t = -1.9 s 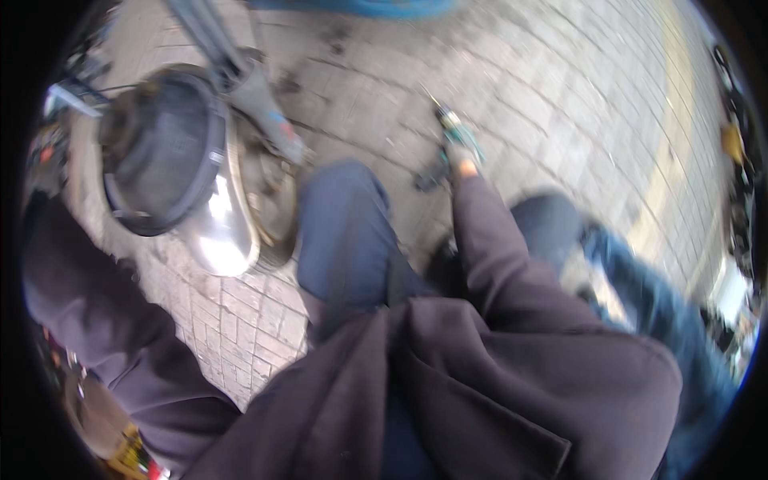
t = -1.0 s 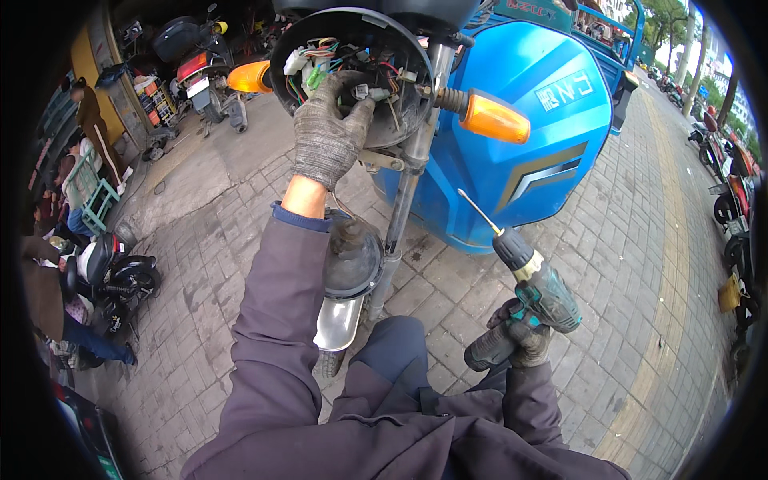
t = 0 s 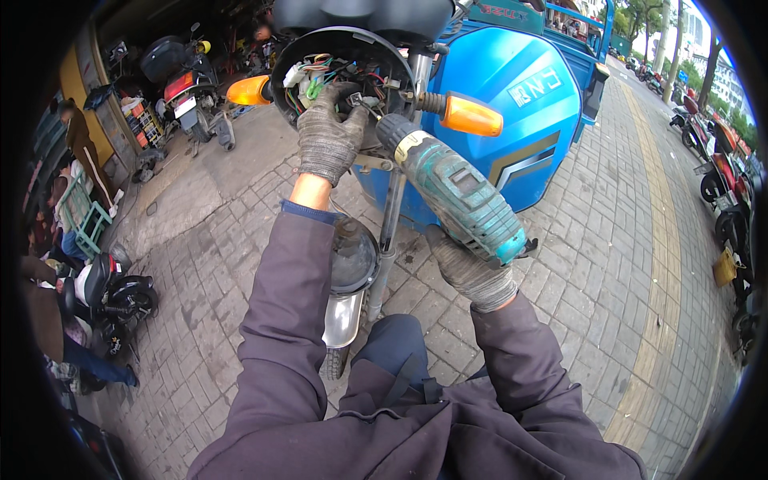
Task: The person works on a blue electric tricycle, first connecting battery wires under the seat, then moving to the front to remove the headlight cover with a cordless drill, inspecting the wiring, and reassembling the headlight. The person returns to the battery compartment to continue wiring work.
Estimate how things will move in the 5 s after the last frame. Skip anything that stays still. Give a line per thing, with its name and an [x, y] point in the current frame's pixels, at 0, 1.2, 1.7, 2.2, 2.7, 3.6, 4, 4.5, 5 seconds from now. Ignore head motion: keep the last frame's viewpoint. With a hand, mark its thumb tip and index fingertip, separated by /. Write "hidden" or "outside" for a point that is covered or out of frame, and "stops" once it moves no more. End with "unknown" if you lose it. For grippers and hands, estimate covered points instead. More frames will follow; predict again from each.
teal cordless drill: [458, 192] [442, 221] [446, 270] [475, 282] [495, 298] [542, 365] [537, 318] [503, 260] [510, 281]
left hand: [359, 110]/[351, 90] [358, 116]/[353, 99] [362, 140]/[351, 124] [379, 162]/[365, 154] [387, 202]/[383, 181] [372, 233]/[384, 228] [376, 242]/[385, 233] [364, 161]/[357, 152] [338, 126]/[332, 127]
right hand: [432, 238]/[436, 210] [472, 212]/[442, 207] [460, 261]/[446, 253] [444, 301]/[448, 262] [462, 316]/[477, 271] [490, 361]/[475, 335] [484, 318]/[480, 292] [497, 259]/[482, 253] [551, 300]/[509, 275]

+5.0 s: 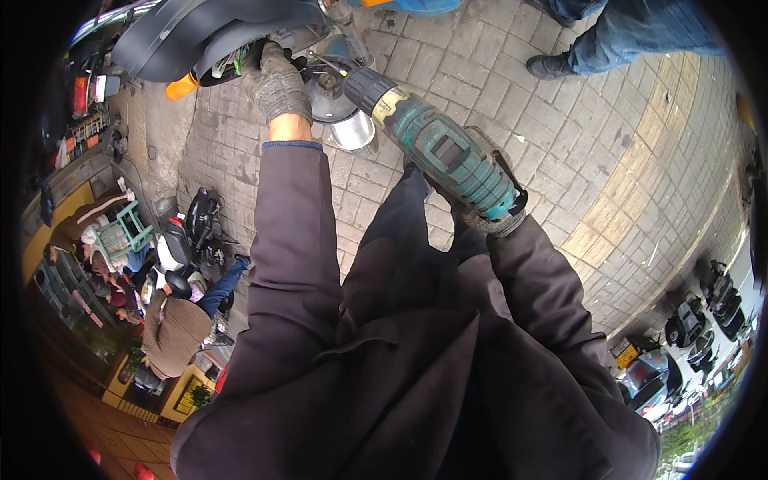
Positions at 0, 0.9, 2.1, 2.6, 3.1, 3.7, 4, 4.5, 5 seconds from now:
teal cordless drill: [442, 149] [395, 145] [358, 129] [367, 127] [404, 117] [433, 126] [441, 127] [432, 122] [501, 159]
left hand: [269, 44]/[263, 40] [256, 8]/outside [262, 15]/[274, 3] [255, 19]/[278, 11] [270, 29]/[292, 20] [319, 56]/[329, 48] [302, 50]/[315, 45] [277, 43]/[297, 34] [270, 49]/[267, 44]
right hand: [463, 168]/[445, 136] [443, 158]/[401, 131] [367, 161]/[354, 130] [370, 157]/[362, 122] [412, 144]/[396, 121] [407, 166]/[408, 141] [421, 169]/[417, 138] [417, 168]/[414, 132] [486, 195]/[486, 185]

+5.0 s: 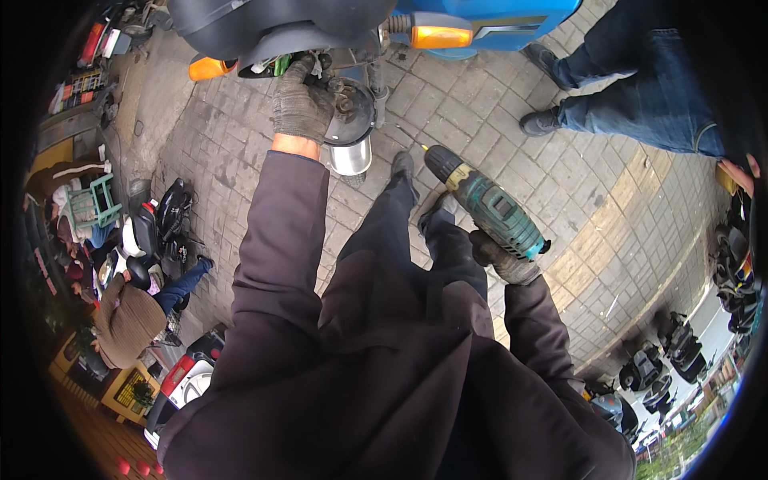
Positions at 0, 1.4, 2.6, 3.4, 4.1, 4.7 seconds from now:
teal cordless drill: [492, 209] [507, 175] hidden hidden hidden hidden
white square wire connector: hidden [318, 45] hidden [290, 38] [288, 31] [294, 13]
translucent white wire plug: hidden [327, 39] [325, 29] [322, 8] outside [310, 12]
left hand: [307, 58]/[306, 52] [247, 79]/[256, 69] [259, 54]/[258, 49] [304, 60]/[292, 38] [289, 61]/[289, 31] [299, 35]/[297, 18]
right hand: [474, 239]/[476, 230] [494, 168]/[494, 168] [333, 27]/[325, 21] [324, 29]/[310, 14] [321, 18]/[302, 8] [321, 28]/[302, 20]

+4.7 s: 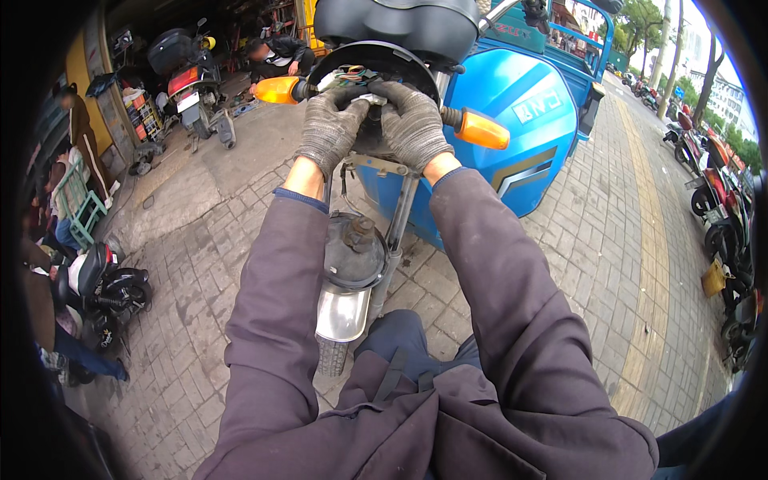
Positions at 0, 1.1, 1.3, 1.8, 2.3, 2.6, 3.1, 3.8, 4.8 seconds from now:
round headlight with black visor: [354, 251] [354, 251] [354, 251] [354, 251] [345, 253] [344, 252] [371, 175] [363, 129] [371, 113]
left hand: [366, 103]/[368, 94] [370, 103]/[361, 96] [373, 102]/[360, 95] [375, 102]/[364, 91] [311, 224]/[303, 219] [300, 224]/[304, 214] [284, 145]/[312, 149] [281, 111]/[311, 108] [299, 94]/[299, 94]
right hand: [386, 103]/[374, 91] [388, 106]/[376, 94] [388, 106]/[375, 93] [384, 110]/[375, 86] [380, 288]/[383, 241] [373, 287]/[386, 230] [424, 217]/[431, 171] [413, 139]/[427, 138] [402, 124]/[428, 120]

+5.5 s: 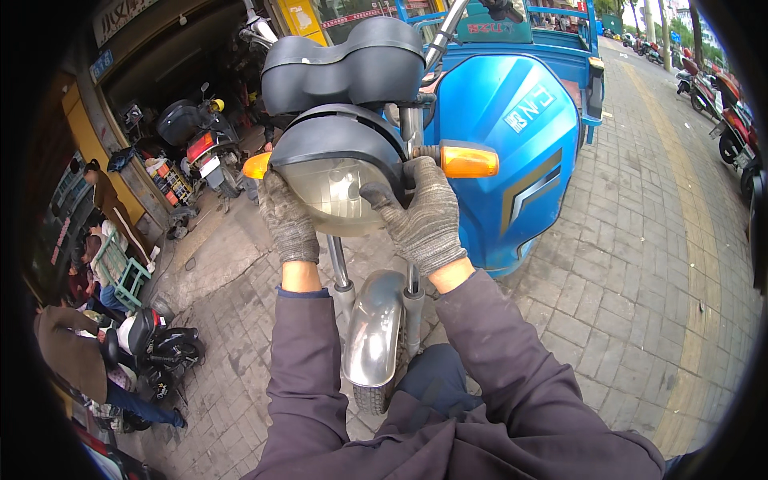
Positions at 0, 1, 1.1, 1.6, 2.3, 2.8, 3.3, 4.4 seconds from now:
left hand: [277, 173]/[276, 158] [267, 170]/[278, 162] [268, 170]/[279, 162] [269, 168]/[273, 165] [310, 170]/[278, 158] [293, 183]/[269, 164] [300, 175]/[271, 159] [298, 165]/[269, 155]
right hand: [364, 192]/[404, 176] [360, 188]/[405, 170] [361, 186]/[406, 168] [369, 210]/[409, 165] [372, 207]/[404, 175] [364, 219]/[404, 184] [367, 216]/[400, 185] [364, 215]/[399, 191]

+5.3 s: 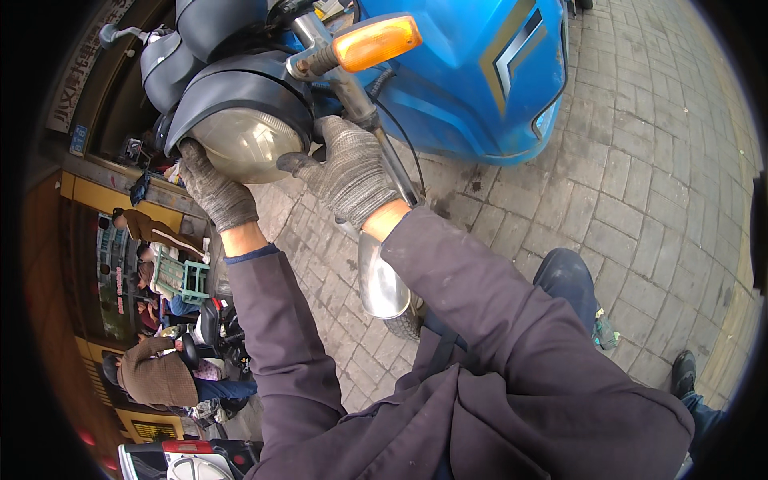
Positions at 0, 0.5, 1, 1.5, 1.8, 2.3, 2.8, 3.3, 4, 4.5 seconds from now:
round headlight with black visor: [240, 127] [237, 133] [238, 131] [236, 132] [236, 131] [237, 127] [227, 129] [253, 136] [238, 137] [230, 138]
left hand: [183, 142]/[194, 131] [183, 150]/[191, 134] [186, 147]/[192, 134] [198, 146]/[185, 139] [199, 141]/[184, 136] [242, 139]/[179, 157] [264, 132]/[180, 155] [219, 160]/[215, 147] [210, 166]/[215, 126] [214, 173]/[206, 156]
right hand: [285, 170]/[314, 135] [281, 165]/[313, 119] [276, 165]/[312, 140] [286, 167]/[309, 126] [283, 161]/[310, 122] [291, 155]/[327, 100] [238, 147]/[248, 78] [229, 107]/[234, 51] [272, 149]/[274, 77] [282, 169]/[305, 96]

